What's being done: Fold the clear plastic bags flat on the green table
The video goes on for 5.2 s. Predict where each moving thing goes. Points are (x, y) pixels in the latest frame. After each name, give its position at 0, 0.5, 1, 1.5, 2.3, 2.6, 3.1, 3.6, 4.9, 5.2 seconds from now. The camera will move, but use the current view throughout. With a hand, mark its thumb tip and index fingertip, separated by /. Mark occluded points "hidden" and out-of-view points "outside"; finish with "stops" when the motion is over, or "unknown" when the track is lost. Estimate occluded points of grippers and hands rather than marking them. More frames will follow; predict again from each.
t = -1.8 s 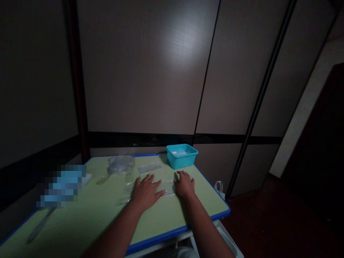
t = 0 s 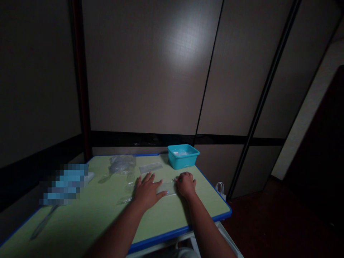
right hand: (177, 179)/(177, 180) (178, 179)/(178, 181) (179, 179)/(180, 181) (181, 177)/(181, 179) (174, 179)/(177, 183) (176, 180)/(179, 183) (177, 181)/(179, 182) (178, 181)/(179, 180) (172, 182)/(170, 173) (174, 185)/(172, 176)

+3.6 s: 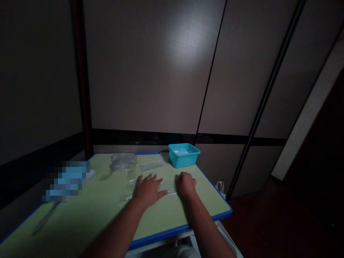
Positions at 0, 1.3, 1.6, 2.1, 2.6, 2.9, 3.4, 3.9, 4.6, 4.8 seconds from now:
clear plastic bag: (163, 188) (161, 187) (162, 188) (160, 187) (159, 188) (151, 189) (151, 188) (149, 189) (153, 188) (155, 188)
right hand: (179, 180)/(180, 179) (172, 181)/(171, 171) (175, 184)/(173, 174) (169, 179)/(169, 171) stops

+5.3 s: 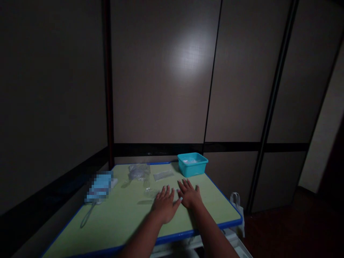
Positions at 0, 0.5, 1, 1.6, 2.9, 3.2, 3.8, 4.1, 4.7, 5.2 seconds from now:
left hand: (180, 199)/(174, 189) (159, 196)/(150, 187) (187, 198)/(180, 189) (154, 196)/(147, 189) (153, 185)/(152, 184) (154, 198)/(155, 184) (150, 194)/(150, 185) (148, 193)/(148, 184) (172, 200)/(171, 185) (182, 198)/(176, 189)

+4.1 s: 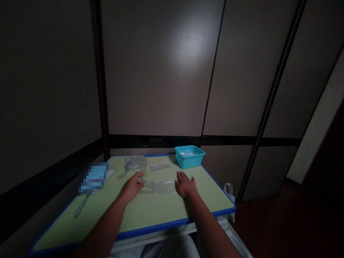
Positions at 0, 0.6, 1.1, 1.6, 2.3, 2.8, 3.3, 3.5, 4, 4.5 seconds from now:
left hand: (145, 183)/(144, 175) (168, 190)/(168, 176) (178, 189)/(173, 180) (157, 186)/(150, 178) (182, 190)/(177, 180) (158, 186)/(148, 177) (175, 193)/(172, 179) (185, 189)/(179, 178) (163, 183)/(157, 176) (154, 184)/(146, 176)

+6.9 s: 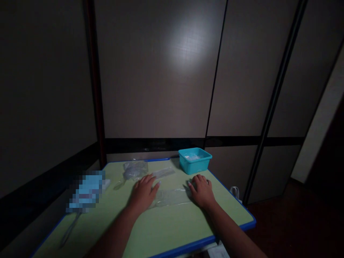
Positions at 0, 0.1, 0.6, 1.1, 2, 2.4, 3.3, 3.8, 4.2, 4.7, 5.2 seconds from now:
clear plastic bag: (170, 197) (170, 197) (163, 198) stops
left hand: (159, 185)/(158, 178) (153, 181)/(153, 177) (148, 185)/(146, 186) (151, 193)/(147, 191) (147, 192)/(146, 190) (146, 194)/(146, 191) (144, 198)/(147, 197) (144, 200)/(146, 198) (144, 200)/(145, 199) (149, 187)/(148, 184) (151, 194)/(152, 180)
right hand: (190, 183)/(192, 183) (191, 183)/(194, 183) (175, 183)/(175, 182) (165, 177)/(166, 181) (167, 177)/(167, 182) (166, 185)/(164, 185) (169, 189)/(161, 189) (167, 190)/(162, 194) (168, 189)/(163, 192) (162, 188)/(164, 191) (159, 190)/(163, 188)

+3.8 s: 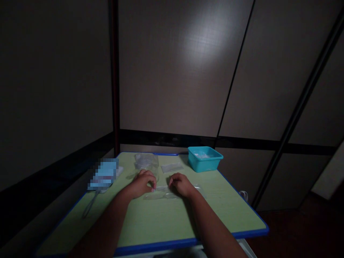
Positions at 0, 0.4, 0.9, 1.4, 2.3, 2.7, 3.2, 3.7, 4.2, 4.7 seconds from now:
left hand: (153, 190)/(155, 189) (153, 190)/(154, 189) (158, 178)/(157, 175) (159, 185)/(161, 172) (158, 175)/(155, 168) (164, 184)/(159, 170) (161, 184)/(157, 172) (165, 180)/(162, 170) (162, 183)/(163, 172) (153, 183)/(154, 170)
right hand: (175, 184)/(170, 187) (176, 183)/(171, 185) (171, 182)/(172, 184) (168, 183)/(171, 182) (175, 179)/(175, 169) (175, 179)/(175, 170) (173, 176)/(176, 165) (170, 179)/(171, 170) (170, 179)/(171, 170) unknown

